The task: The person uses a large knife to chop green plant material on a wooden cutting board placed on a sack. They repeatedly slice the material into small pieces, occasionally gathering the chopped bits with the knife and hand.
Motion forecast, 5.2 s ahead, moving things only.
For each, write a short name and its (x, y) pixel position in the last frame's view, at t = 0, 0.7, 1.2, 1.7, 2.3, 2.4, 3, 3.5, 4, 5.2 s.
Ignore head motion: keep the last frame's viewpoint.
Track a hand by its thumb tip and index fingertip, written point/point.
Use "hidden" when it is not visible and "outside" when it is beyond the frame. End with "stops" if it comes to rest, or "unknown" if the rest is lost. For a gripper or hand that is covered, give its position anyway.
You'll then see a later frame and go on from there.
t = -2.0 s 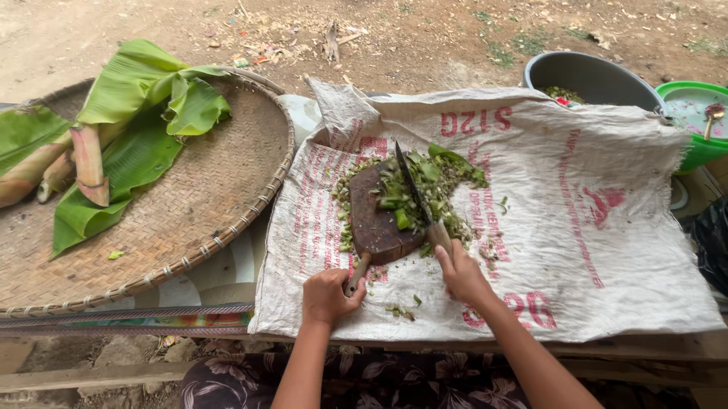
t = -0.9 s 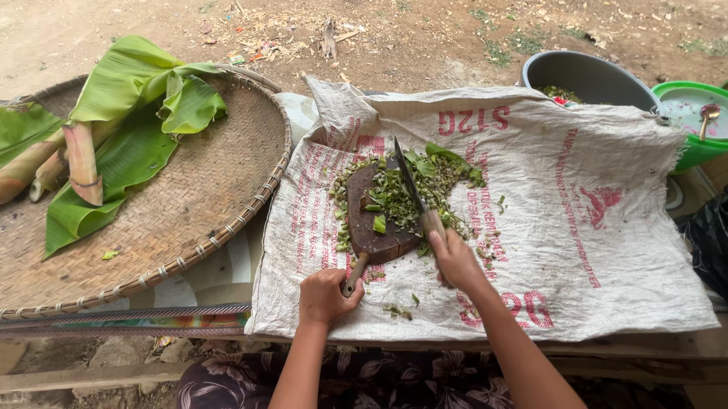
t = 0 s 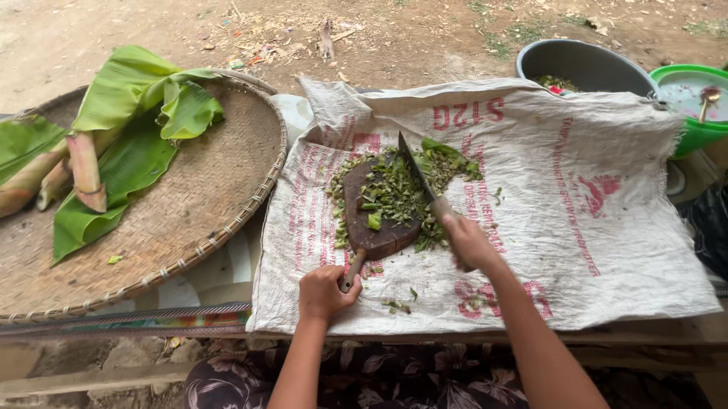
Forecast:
large knife with wooden handle: (429, 191) (419, 189) (459, 199) (404, 207) (403, 228) (435, 226) (466, 223) stops
dark wooden cutting board: (378, 211) (380, 210) (384, 205) (385, 211) (386, 203) (390, 206) stops
banana stalk: (86, 172) (86, 172) (86, 172) (86, 172) (86, 172) (86, 172) (86, 172) (86, 172) (91, 134) (263, 142)
light green banana leaf: (121, 87) (121, 87) (121, 87) (121, 87) (121, 87) (121, 87) (121, 87) (121, 87) (115, 68) outside
left hand: (358, 275)/(344, 288) (357, 274)/(344, 288) (356, 276)/(344, 289) (356, 277)/(342, 290) (356, 275)/(341, 289) (358, 275)/(344, 289) (335, 272)/(328, 271) (182, 245)/(172, 243) (125, 157)/(83, 122) (285, 158)/(279, 158)
right hand: (447, 221)/(447, 231) (431, 229)/(433, 238) (466, 226)/(462, 240) (430, 225)/(412, 242) (434, 251)/(415, 261) (451, 254)/(441, 260) (407, 289)/(410, 257) (212, 228)/(207, 210) (215, 225)/(224, 219) (473, 270)/(486, 248)

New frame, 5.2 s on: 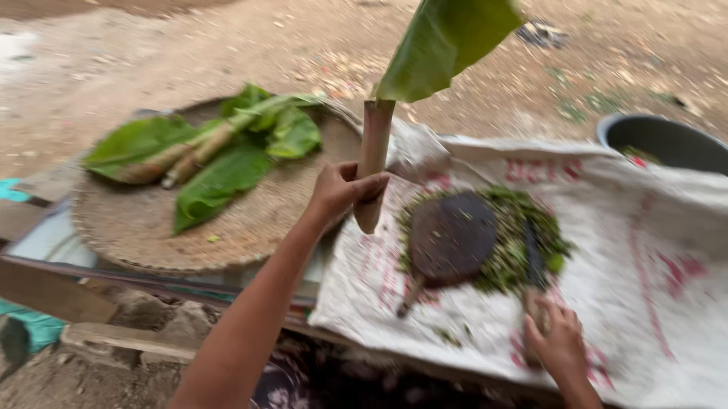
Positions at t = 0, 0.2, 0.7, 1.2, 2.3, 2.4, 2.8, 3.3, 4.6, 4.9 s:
large knife with wooden handle: (535, 278) (535, 278) (577, 278) (508, 221) (551, 266) (559, 269) (538, 276) (488, 276) (583, 291) (584, 293)
banana stalk: (373, 167) (412, 224) (421, 256) (425, 250) (405, 263) (405, 263) (405, 263) (405, 263) (478, 246) (485, 213)
light green banana leaf: (449, 40) (561, 113) (514, 214) (516, 202) (508, 200) (505, 202) (478, 137) (323, 162) stops
left hand: (384, 183)/(374, 182) (418, 240)/(397, 235) (413, 283)/(396, 266) (425, 272)/(402, 264) (455, 228)/(447, 214) (455, 226)/(446, 214) (417, 169)/(419, 173) (378, 253)/(364, 226) (475, 262)/(466, 243) (492, 214)/(482, 196)
right hand: (524, 319)/(540, 301) (529, 326)/(563, 315) (566, 322)/(561, 324) (493, 287)/(491, 284) (547, 324)/(532, 333) (553, 328)/(539, 337) (533, 327)/(519, 337) (489, 326)/(480, 336) (564, 342)/(551, 349) (565, 348)/(550, 354)

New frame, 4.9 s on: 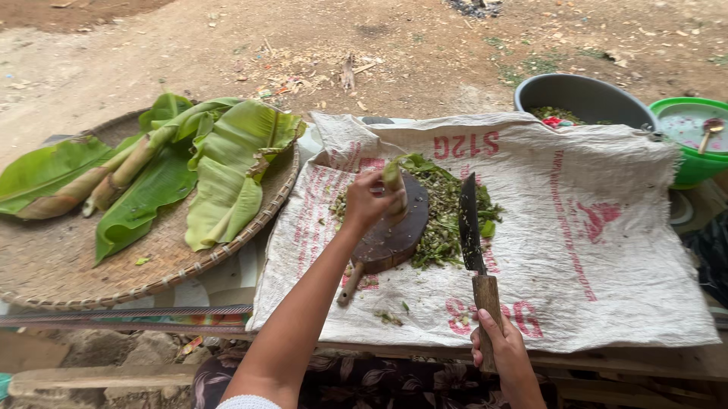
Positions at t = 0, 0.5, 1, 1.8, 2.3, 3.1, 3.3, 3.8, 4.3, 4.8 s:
large knife with wooden handle: (478, 259) (423, 255) (404, 224) (411, 204) (419, 203) (414, 214) (414, 214) (414, 205) (417, 215) (408, 228)
banana stalk: (392, 193) (362, 229) (364, 225) (367, 229) (374, 222) stops
left hand: (403, 193)/(394, 176) (342, 249)/(334, 235) (353, 246)/(346, 232) (353, 250)/(351, 233) (358, 239)/(358, 220) stops
right hand: (483, 311)/(473, 319) (434, 307)/(433, 316) (413, 262)/(420, 265) (420, 250)/(420, 254) (427, 253)/(426, 258) (426, 249)/(433, 257) (430, 249)/(434, 259) (432, 245)/(434, 252) (423, 255)/(430, 262) (416, 258)/(427, 262)

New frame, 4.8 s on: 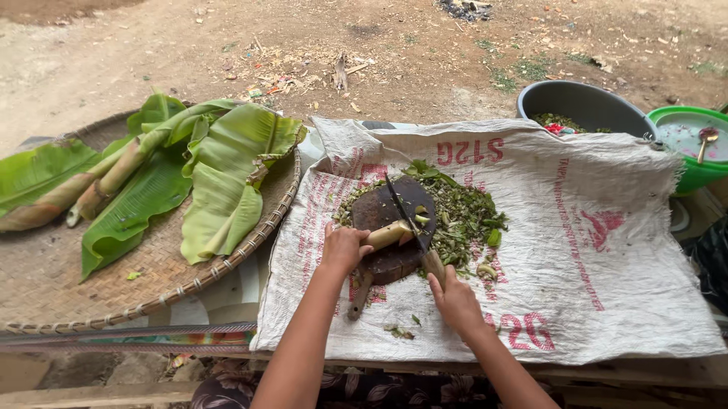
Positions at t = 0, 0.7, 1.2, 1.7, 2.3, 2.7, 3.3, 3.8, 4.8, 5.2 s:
large knife with wooden handle: (419, 239) (418, 231) (417, 233) (413, 232) (423, 218) (426, 231) (430, 233) (414, 217) (408, 203) (430, 217)
right hand: (427, 269)/(438, 273) (437, 255)/(432, 266) (436, 258)/(436, 266) (435, 262)/(436, 270) (439, 256)/(442, 265) (439, 257)/(446, 265) (439, 256)/(445, 263) (429, 259)/(437, 262) (422, 243)/(433, 245) (452, 259)/(457, 263)

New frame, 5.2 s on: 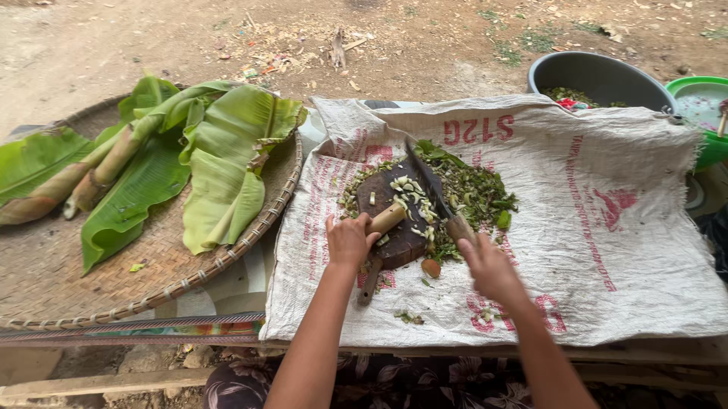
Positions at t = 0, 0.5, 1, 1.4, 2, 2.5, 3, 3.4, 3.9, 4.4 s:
large knife with wooden handle: (440, 204) (445, 212) (408, 209) (408, 220) (418, 218) (432, 204) (420, 217) (432, 230) (459, 216) (457, 179)
banana stalk: (386, 219) (387, 217) (381, 216) (386, 220) (386, 222) (385, 222) (385, 224) (376, 226) (403, 202) (409, 199)
left hand: (379, 236)/(368, 228) (379, 233)/(367, 224) (375, 233)/(365, 223) (379, 235)/(371, 224) (378, 237)/(370, 225) (378, 236)/(370, 224) (378, 237)/(370, 225) (380, 236)/(367, 230) (403, 216)/(399, 196) (409, 215)/(406, 193)
right hand: (464, 248)/(468, 251) (455, 250)/(460, 261) (427, 243)/(430, 255) (422, 252)/(432, 257) (439, 250)/(444, 255) (450, 244)/(457, 249) (441, 255)/(447, 263) (453, 264)/(448, 274) (482, 266)/(474, 274) (480, 245)/(474, 244)

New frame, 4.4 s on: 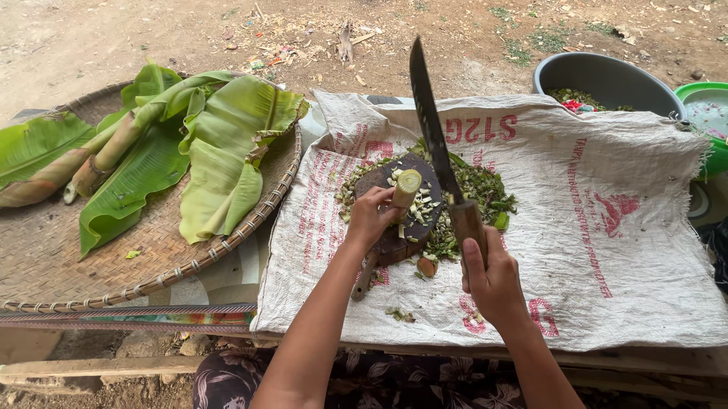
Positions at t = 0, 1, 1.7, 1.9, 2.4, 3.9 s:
large knife with wooden handle: (448, 176) (415, 201) (413, 222) (415, 238) (418, 231) (420, 212)
banana stalk: (403, 195) (397, 199) (397, 199) (390, 198) (359, 240) (381, 223)
left hand: (402, 212)/(400, 190) (353, 167)/(392, 134) (354, 186)/(389, 158) (363, 197)/(387, 171) (314, 209)/(317, 168) (369, 242)/(357, 229)
right hand: (469, 244)/(464, 242) (433, 246)/(448, 244) (426, 258)/(442, 255) (424, 266)/(438, 263) (445, 261)/(439, 277) (438, 258)/(442, 266)

